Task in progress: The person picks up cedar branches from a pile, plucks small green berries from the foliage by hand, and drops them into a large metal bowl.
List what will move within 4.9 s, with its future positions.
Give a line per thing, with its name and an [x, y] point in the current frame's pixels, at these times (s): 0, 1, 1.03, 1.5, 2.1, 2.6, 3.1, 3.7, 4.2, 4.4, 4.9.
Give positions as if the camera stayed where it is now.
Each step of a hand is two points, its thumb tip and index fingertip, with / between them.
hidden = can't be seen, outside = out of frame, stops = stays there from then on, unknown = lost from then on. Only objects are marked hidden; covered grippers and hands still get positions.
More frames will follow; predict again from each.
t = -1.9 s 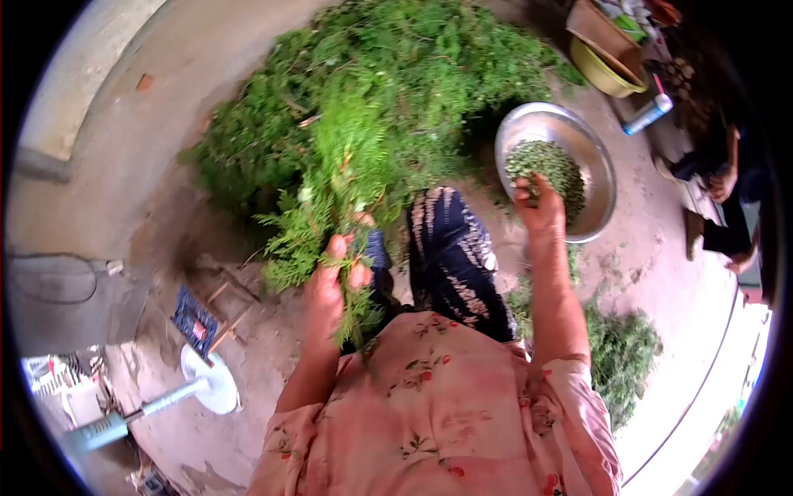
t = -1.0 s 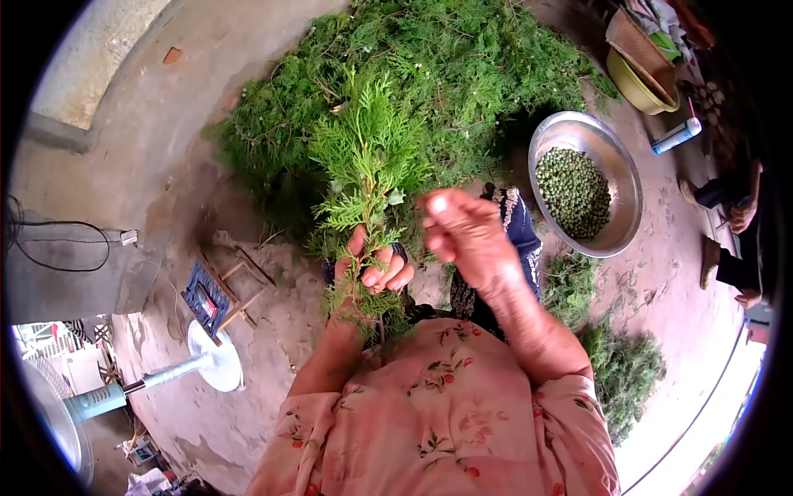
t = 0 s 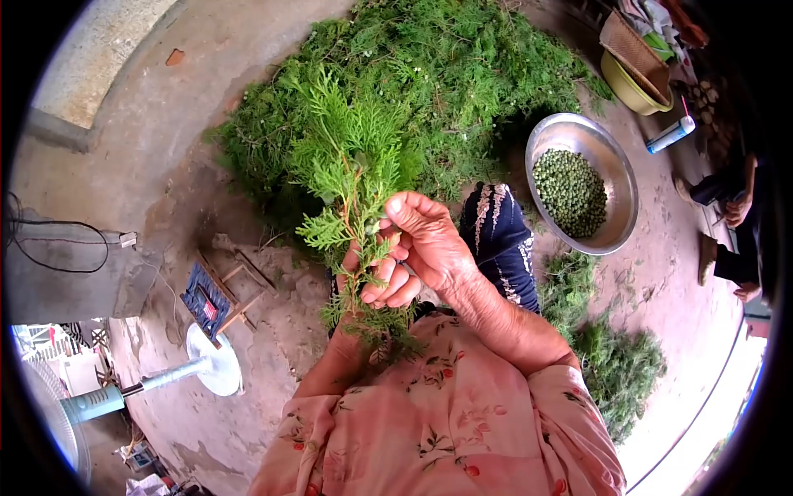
leafy cedar branch: [349, 192] [393, 185] [386, 187] [350, 172] [337, 155] [342, 151] [332, 152] [286, 187] [282, 192] [290, 181] [304, 185]
left hand: [352, 239]/[392, 262] [373, 234]/[401, 265] [373, 236]/[402, 267] [344, 216]/[362, 226] [334, 192]/[353, 227] [340, 191]/[365, 208] [329, 192]/[350, 227] [291, 217]/[305, 249] [284, 225]/[298, 247] [285, 220]/[306, 216] [300, 206]/[321, 193]
right hand: [390, 201]/[386, 211] [409, 212]/[397, 222] [411, 210]/[400, 219] [545, 180]/[538, 174] [626, 199]/[630, 198] [576, 180]/[573, 175] [548, 195]/[542, 193] [576, 222]/[582, 210] [583, 218]/[587, 209] stops

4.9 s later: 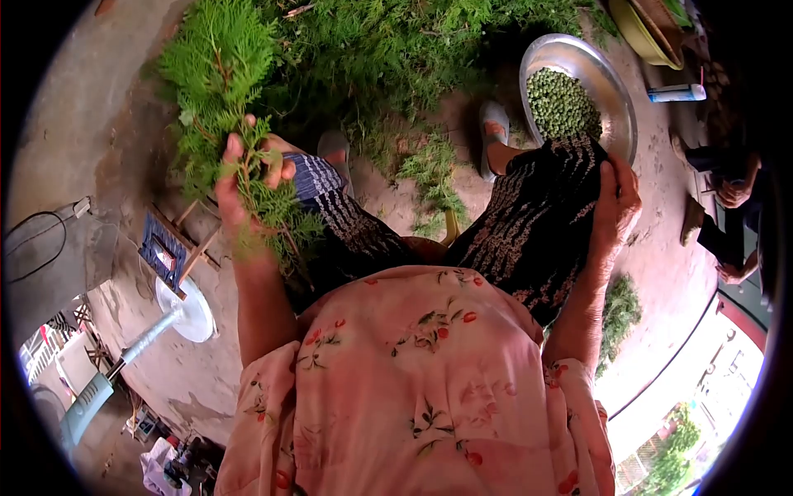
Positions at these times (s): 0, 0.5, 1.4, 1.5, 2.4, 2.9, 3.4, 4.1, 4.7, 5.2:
leafy cedar branch: [229, 105] [285, 55] [246, 46] [257, 13] outside outside outside outside outside outside
left hand: [226, 136]/[254, 112] outside [234, 12]/[241, 13] outside/[255, 1] outside outside outside outside outside outside
right hand: [605, 162]/[609, 152] [435, 104]/[434, 98] [392, 185]/[399, 184] [394, 171]/[401, 170] outside outside outside outside outside outside

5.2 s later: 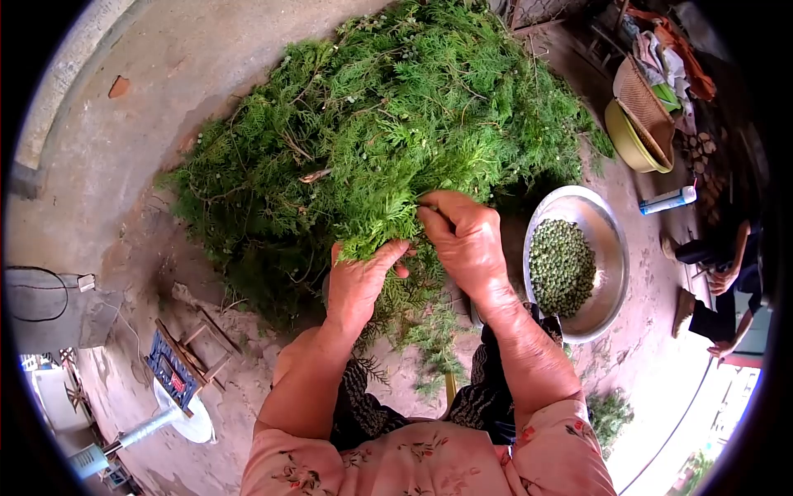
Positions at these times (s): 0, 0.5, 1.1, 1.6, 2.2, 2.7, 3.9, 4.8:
leafy cedar branch: [394, 211] [402, 219] [393, 210] [400, 217] [399, 233] [397, 235] [412, 238] [415, 249]
left hand: [402, 240]/[401, 235] [400, 247]/[399, 240] [396, 238]/[390, 233] [396, 233]/[389, 227] [388, 249]/[377, 215] [356, 246]/[366, 214] [387, 256]/[411, 228] [395, 282]/[402, 266]
right hand: [422, 214]/[429, 201] [438, 211]/[448, 191] [473, 184]/[480, 181] [529, 164]/[509, 173] [411, 233]/[410, 206] [494, 177]/[474, 195] [423, 216]/[428, 188] [448, 223]/[453, 204]

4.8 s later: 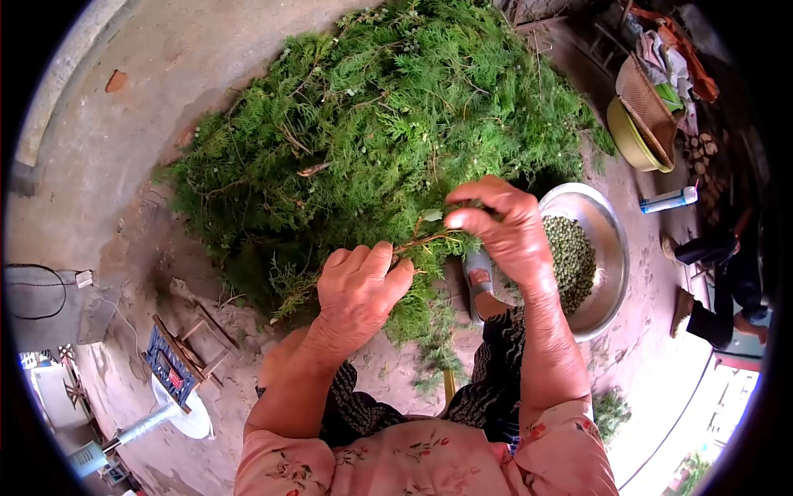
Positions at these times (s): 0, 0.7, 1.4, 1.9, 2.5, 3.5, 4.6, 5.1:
leafy cedar branch: [415, 246] [418, 253] [418, 249] [422, 252] [367, 183] [360, 177] [605, 197] hidden
left hand: [394, 279]/[402, 264] [389, 290]/[395, 279] [388, 286]/[396, 275] [394, 288]/[402, 277] [380, 255]/[376, 244] [378, 205]/[396, 208] [438, 272]/[434, 237] [298, 314]/[302, 280]
right hand: [450, 220]/[455, 200] [536, 160]/[518, 168] [447, 234]/[451, 215] [494, 185]/[486, 191] [596, 261]/[610, 263] [447, 278]/[453, 212] [601, 269]/[608, 248] [610, 393]/[616, 387]

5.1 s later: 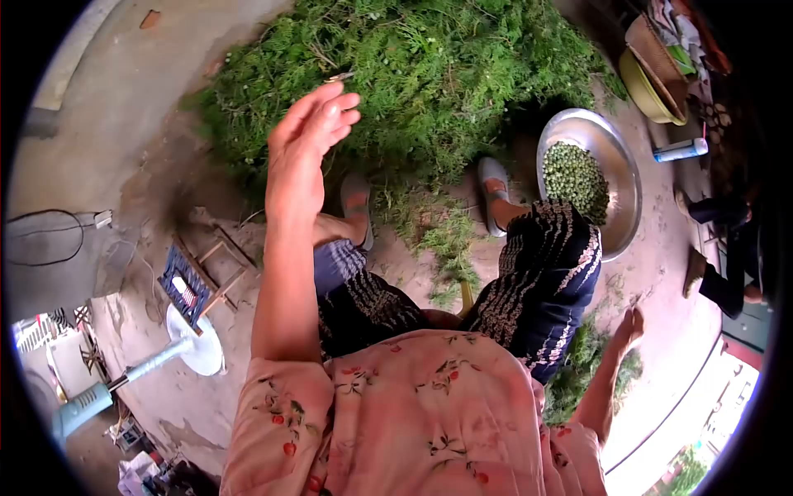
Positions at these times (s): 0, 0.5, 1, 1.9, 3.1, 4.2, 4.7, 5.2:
thin cedar sprig with berries: hidden hidden hidden hidden [297, 48] [368, 63] [377, 72] [375, 79]
right hand: [629, 312]/[635, 308] [568, 216]/[572, 200] [552, 215]/[555, 200] [332, 132]/[334, 127] [310, 86]/[316, 90] [392, 66]/[392, 56] [389, 65]/[386, 59] [394, 50]/[390, 44]

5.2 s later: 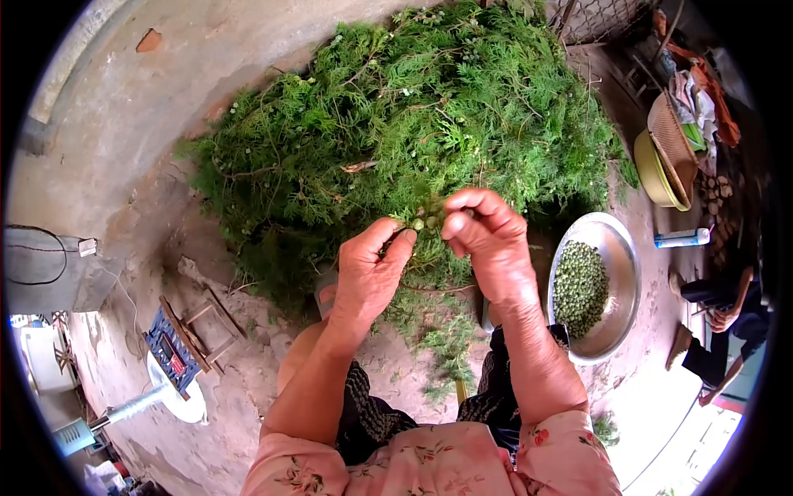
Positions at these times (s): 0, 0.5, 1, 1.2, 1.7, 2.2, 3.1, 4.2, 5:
thin cedar sprig with berries: [421, 236] [416, 243] [422, 245] [428, 252] [414, 242] [413, 249] [427, 251] [358, 246] [349, 215]
left hand: [412, 236]/[406, 236] [416, 247]/[416, 244] [413, 243]/[414, 236] [424, 247]/[424, 240] [406, 234]/[409, 232] [415, 241]/[419, 241] [416, 246]/[411, 230] [342, 252]/[335, 282] [351, 215]/[346, 207]
right hand: [455, 216]/[451, 203] [427, 242]/[424, 223] [479, 202]/[466, 193] [450, 221]/[445, 212] [475, 205]/[464, 200] [449, 228]/[443, 220] [486, 204]/[479, 208] [403, 251]/[403, 264] [392, 281]/[394, 274]

